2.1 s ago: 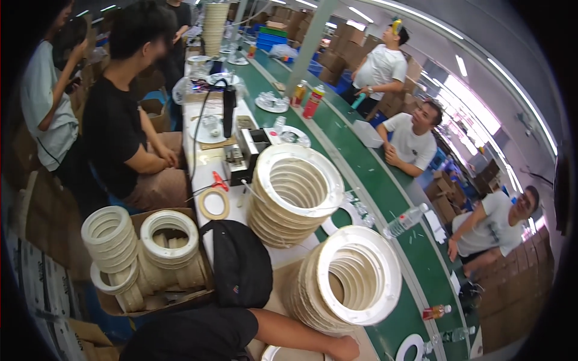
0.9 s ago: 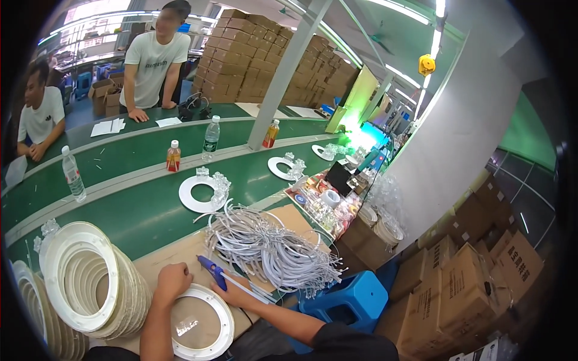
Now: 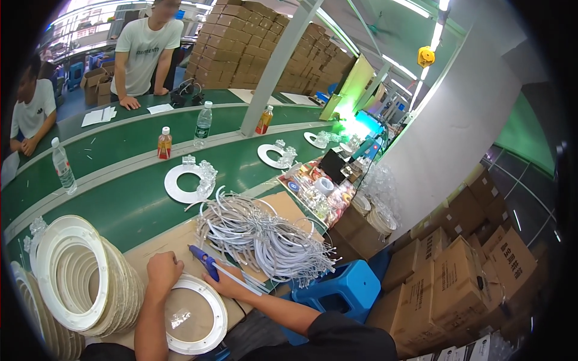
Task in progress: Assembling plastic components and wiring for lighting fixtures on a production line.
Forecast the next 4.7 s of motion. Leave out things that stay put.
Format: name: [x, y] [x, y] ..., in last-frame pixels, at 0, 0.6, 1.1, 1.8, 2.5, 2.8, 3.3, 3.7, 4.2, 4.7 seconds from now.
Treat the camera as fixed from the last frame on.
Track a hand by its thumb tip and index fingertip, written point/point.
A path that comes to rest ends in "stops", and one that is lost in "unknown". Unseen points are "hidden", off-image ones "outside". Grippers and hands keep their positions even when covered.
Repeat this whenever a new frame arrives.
blue hot glue gun: [205, 260] [210, 259] [210, 258] [213, 250] hidden hidden hidden hidden hidden hidden
translucent glue stick: hidden [168, 241] [161, 229] [163, 216] hidden hidden hidden hidden hidden hidden
left hand: [179, 264]/[174, 263] [170, 242]/[163, 230] [166, 232]/[161, 224] [176, 236]/[173, 232] [170, 230]/[162, 216] [174, 225]/[173, 224] [185, 243]/[181, 242] [186, 249]/[185, 246] [189, 251]/[188, 248] [190, 249]/[187, 242]
right hand: [205, 274]/[212, 263] [207, 273]/[216, 268] [208, 276]/[215, 265] [210, 271]/[218, 262] [194, 269]/[193, 245] [191, 277]/[190, 253] [189, 287]/[185, 264] [190, 292]/[186, 270] [193, 296]/[188, 274] [194, 294]/[189, 273]

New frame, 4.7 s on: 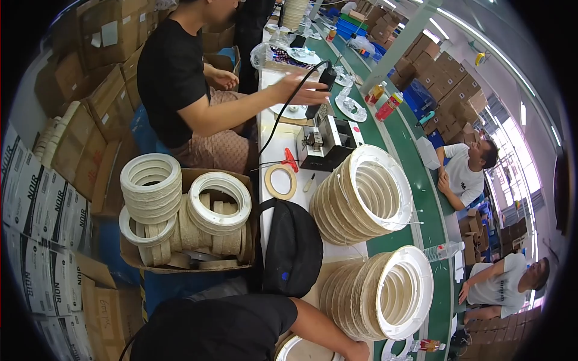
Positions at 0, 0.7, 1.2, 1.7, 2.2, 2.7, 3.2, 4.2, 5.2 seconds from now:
left hand: [342, 359]/[347, 358] [339, 359]/[344, 358] [339, 359]/[344, 359] [342, 358]/[347, 356] outside outside outside outside outside

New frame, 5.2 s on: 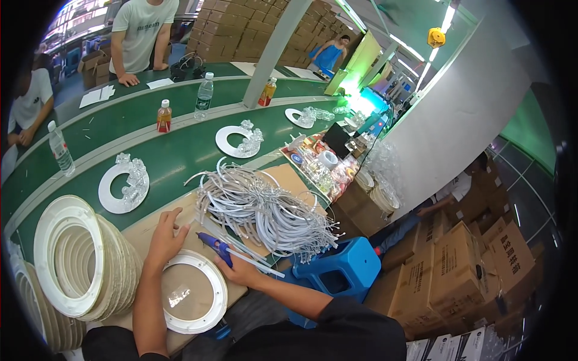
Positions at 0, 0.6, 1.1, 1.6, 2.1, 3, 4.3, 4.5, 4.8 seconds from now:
right hand: [215, 259]/[221, 251] [216, 259]/[222, 252] [216, 260]/[222, 254] [259, 277]/[257, 259] [360, 138]/[368, 129] [330, 135]/[332, 127] [242, 243]/[242, 238] [239, 246]/[239, 242] [235, 252]/[235, 246]

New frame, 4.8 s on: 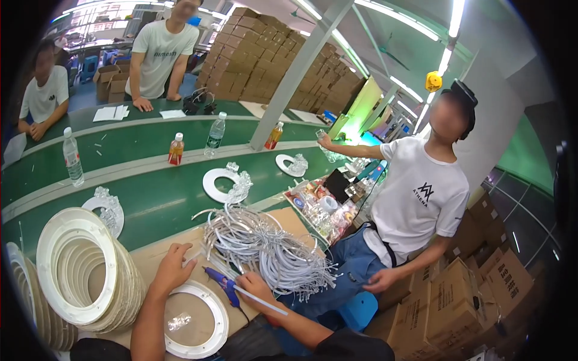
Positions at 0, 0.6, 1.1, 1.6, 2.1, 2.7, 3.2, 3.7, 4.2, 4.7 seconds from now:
left hand: [195, 263]/[191, 247] [195, 263]/[192, 246] [196, 261]/[192, 245] [196, 263]/[192, 246] [191, 260]/[188, 243] [201, 261]/[201, 247] [332, 350]/[315, 354] [310, 348]/[303, 345] [160, 278]/[160, 273] [177, 273]/[176, 266]
right hand: [238, 287]/[238, 281] [262, 305]/[265, 297] [268, 305]/[272, 302] [271, 301]/[271, 300] [263, 300]/[268, 294] [251, 340]/[251, 338] outside outside [231, 336]/[226, 338] [210, 310]/[211, 304]

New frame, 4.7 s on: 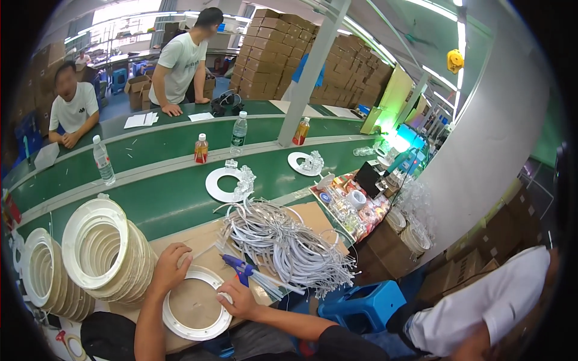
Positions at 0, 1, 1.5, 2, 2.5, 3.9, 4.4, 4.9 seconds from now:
left hand: [189, 259]/[189, 252] [201, 249]/[198, 251] [203, 249]/[200, 250] [199, 255]/[197, 255] [196, 256]/[194, 254] [191, 257]/[189, 257] stops
right hand: [217, 296]/[219, 290] [206, 297]/[201, 289] [215, 292]/[213, 280] [233, 295]/[231, 281] [230, 301]/[227, 289] [227, 299]/[229, 292] [234, 316]/[234, 310] [342, 146]/[355, 124]

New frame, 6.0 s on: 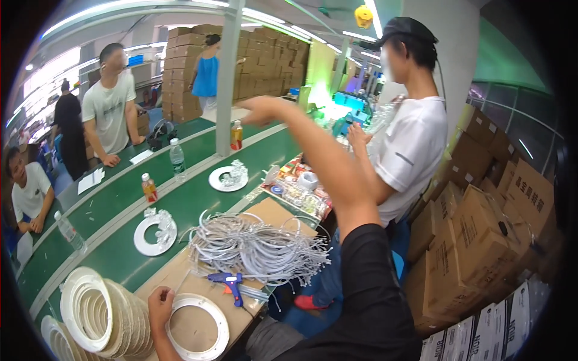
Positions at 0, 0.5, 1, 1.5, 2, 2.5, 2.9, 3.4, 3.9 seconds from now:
right hand: [257, 124]/[250, 109] [208, 269]/[192, 252] [219, 343]/[219, 341] [203, 348]/[204, 346] [201, 348]/[205, 346] [201, 349]/[208, 347] [200, 352]/[208, 350] [192, 352]/[209, 352] [203, 357]/[215, 354]

